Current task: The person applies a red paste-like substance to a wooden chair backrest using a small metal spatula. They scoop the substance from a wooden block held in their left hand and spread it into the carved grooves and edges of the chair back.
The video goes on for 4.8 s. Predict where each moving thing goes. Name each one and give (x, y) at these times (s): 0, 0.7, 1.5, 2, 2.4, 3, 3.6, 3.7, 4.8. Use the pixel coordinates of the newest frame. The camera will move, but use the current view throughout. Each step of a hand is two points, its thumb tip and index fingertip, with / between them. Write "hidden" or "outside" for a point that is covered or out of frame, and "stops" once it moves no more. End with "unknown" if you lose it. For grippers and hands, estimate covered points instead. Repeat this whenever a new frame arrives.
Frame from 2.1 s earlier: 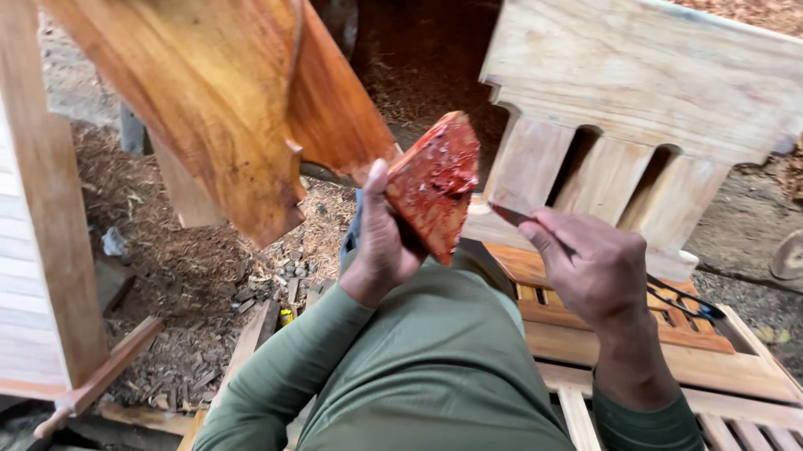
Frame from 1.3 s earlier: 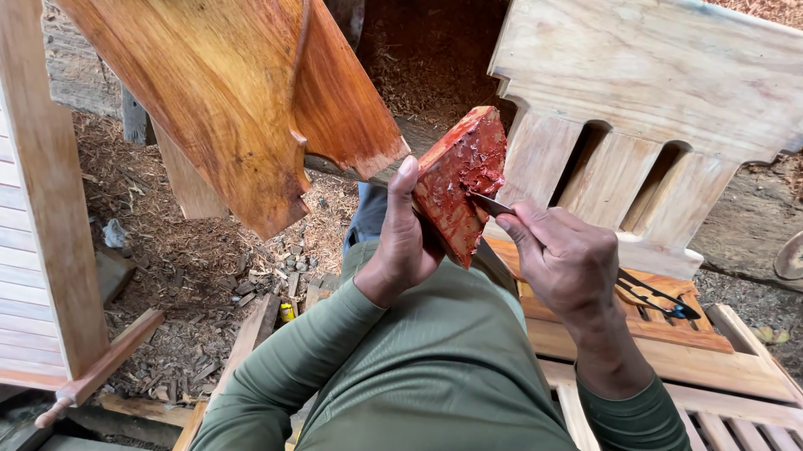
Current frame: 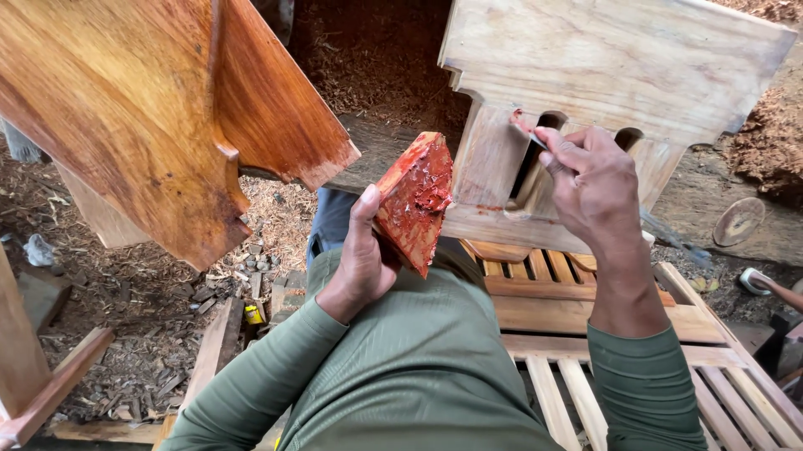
metal spatula blade with black handle: (602, 183) (597, 186) (582, 182) (576, 183) (586, 180) (576, 187) (580, 179) (576, 183) (543, 180)
right hand: (544, 151)/(541, 126) (535, 151)/(533, 123) (529, 148)/(524, 116) (526, 153)/(520, 120) (537, 147)/(532, 118) (527, 155)/(520, 123) (546, 149)/(549, 131) (545, 148)/(550, 136) (514, 142)/(516, 149)

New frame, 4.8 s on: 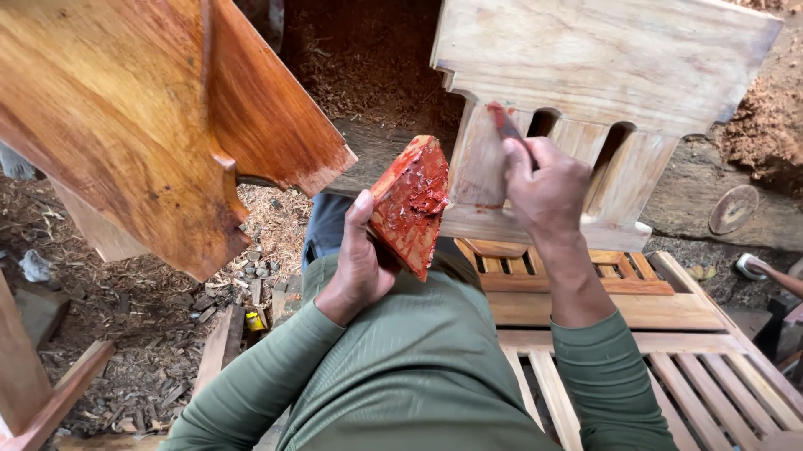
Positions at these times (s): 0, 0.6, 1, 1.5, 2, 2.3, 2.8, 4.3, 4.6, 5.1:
metal spatula blade with black handle: (540, 177) (534, 178) (541, 188) (572, 176) (590, 176) (585, 183) (568, 176) (661, 192) stops
right hand: (510, 140)/(512, 146) (502, 139)/(508, 144) (515, 149)/(516, 153) (543, 142)/(544, 123) (536, 138)/(534, 112) (530, 146)/(528, 116) (542, 137)/(539, 135) (607, 157)/(615, 130) (602, 155)/(608, 127) (606, 161)/(607, 144)

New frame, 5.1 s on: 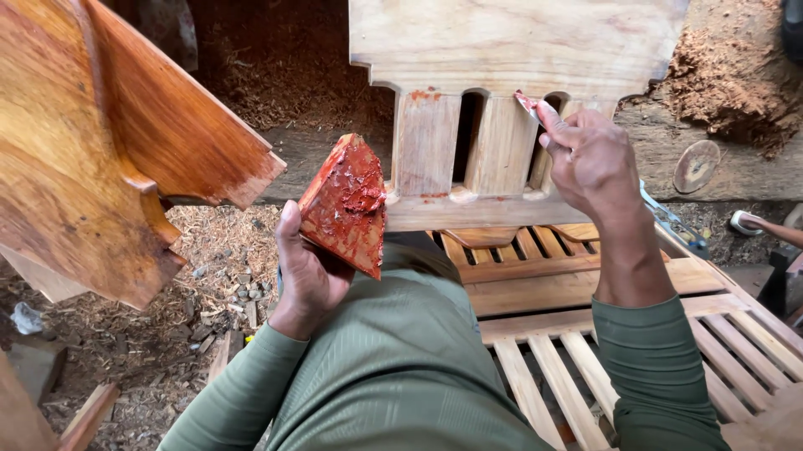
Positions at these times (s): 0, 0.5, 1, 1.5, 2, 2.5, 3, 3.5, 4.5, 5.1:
metal spatula blade with black handle: (600, 163) (558, 170) (576, 176) (658, 177) (648, 181) (623, 180) (614, 170) (658, 179) (664, 169) (655, 158)
left hand: (292, 196)/(341, 175) (295, 196)/(343, 175) (294, 200)/(339, 176) (297, 203)/(341, 177) (300, 201)/(342, 177) (299, 208)/(343, 182) (298, 205)/(342, 177) (301, 204)/(342, 175) (295, 213)/(349, 181) (296, 209)/(355, 181)
right hand: (545, 136)/(543, 118) (537, 137)/(538, 131) (562, 149)/(562, 131) (619, 148)/(625, 120) (607, 145)/(608, 134) (619, 150)/(626, 130) (602, 140)/(611, 121) (618, 146)/(621, 123) (624, 147)/(618, 141) (618, 136)/(603, 125)

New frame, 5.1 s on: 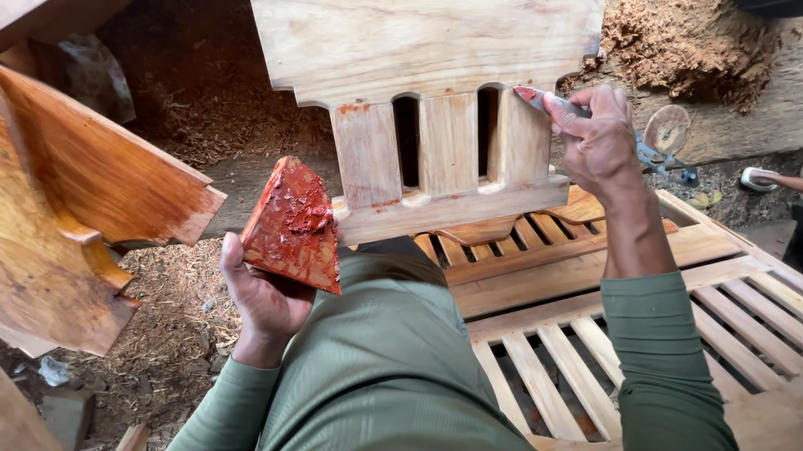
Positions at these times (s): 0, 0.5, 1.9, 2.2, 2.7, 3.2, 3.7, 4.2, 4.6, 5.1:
metal spatula blade with black handle: (601, 132) (610, 147) (586, 146) (610, 134) (602, 138) (583, 161) (561, 159) (599, 142) (611, 133) (605, 151)
left hand: (229, 237)/(294, 200) (231, 238)/(290, 201) (229, 234)/(279, 198) (229, 233)/(278, 199) (229, 237)/(292, 199) (229, 235)/(277, 202) (229, 232)/(279, 198) (228, 232)/(278, 198) (229, 235)/(291, 197) (227, 236)/(276, 199)
right hand: (562, 115)/(544, 106) (567, 123)/(569, 105) (546, 118)/(543, 106) (558, 113)/(552, 99) (561, 117)/(543, 105) (549, 129)/(549, 119) (524, 121)/(530, 124) (566, 121)/(566, 99) (560, 115)/(555, 98) (559, 126)/(558, 113)

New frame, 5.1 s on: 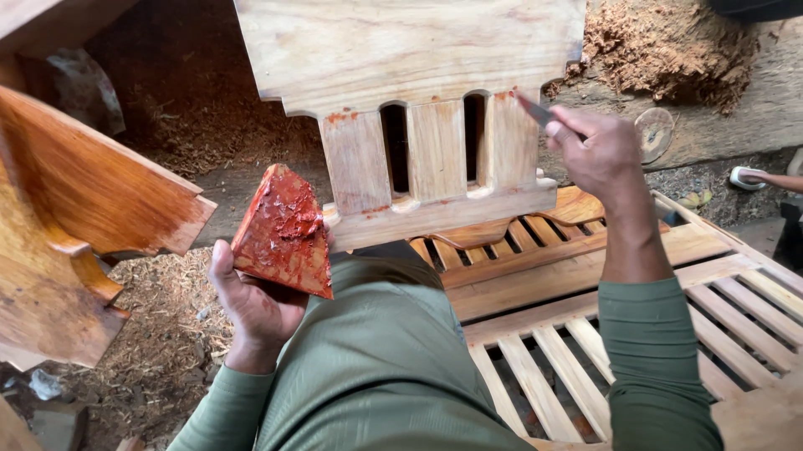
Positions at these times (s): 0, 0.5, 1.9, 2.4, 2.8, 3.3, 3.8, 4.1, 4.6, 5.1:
triangular wooden block with red paste: (282, 233) (284, 231) (289, 233) (292, 236) (293, 238) (293, 238) (296, 239) (298, 237) (292, 234) (302, 233)
metal spatula blade with black handle: (592, 154) (571, 160) (613, 148) (601, 154) (592, 160) (594, 145) (596, 155) (577, 172) (557, 170) (570, 164)
left hand: (220, 243)/(268, 206) (221, 236)/(273, 203) (224, 246)/(285, 203) (228, 246)/(287, 203) (223, 248)/(283, 205) (228, 250)/(285, 204) (231, 253)/(291, 205) (234, 248)/(296, 202) (225, 246)/(285, 201) (237, 243)/(298, 199)
right hand: (547, 130)/(546, 118) (531, 123)/(536, 123) (553, 126)/(559, 124) (547, 130)/(546, 111) (537, 133)/(539, 115) (542, 117)/(531, 101) (549, 125)/(548, 112) (537, 124)/(549, 147) (513, 130)/(526, 138) (521, 118)/(536, 131)

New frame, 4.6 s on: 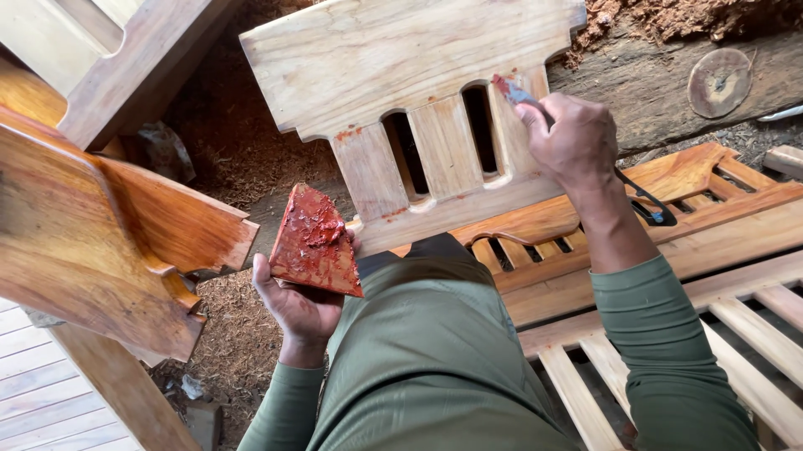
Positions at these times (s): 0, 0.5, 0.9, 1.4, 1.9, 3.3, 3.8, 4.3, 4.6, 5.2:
triangular wooden block with red paste: (314, 244) (317, 242) (319, 242) (301, 278) (207, 370) (17, 442) (43, 401) (79, 344) (230, 276) (267, 203)
metal spatula blade with black handle: (576, 144) (589, 135) (596, 137) (704, 200) (658, 160) outside outside (471, 123) (490, 122) (456, 181)
pale slotted wooden chair panel: (100, 45) (100, 45) (100, 45) (100, 45) (100, 45) outside outside (409, 70) (426, 66) (405, 64)
left hand: (257, 259)/(307, 217) (260, 256)/(314, 214) (261, 258)/(313, 215) (225, 313)/(288, 240) (136, 447)/(197, 346) outside/(13, 411) unknown
right hand: (519, 113)/(536, 117) (524, 99)/(545, 109) (523, 112)/(541, 120) (715, 176)/(701, 175) (653, 136)/(646, 119) outside outside (404, 120)/(463, 109) (420, 133)/(489, 120) (437, 149)/(435, 176)

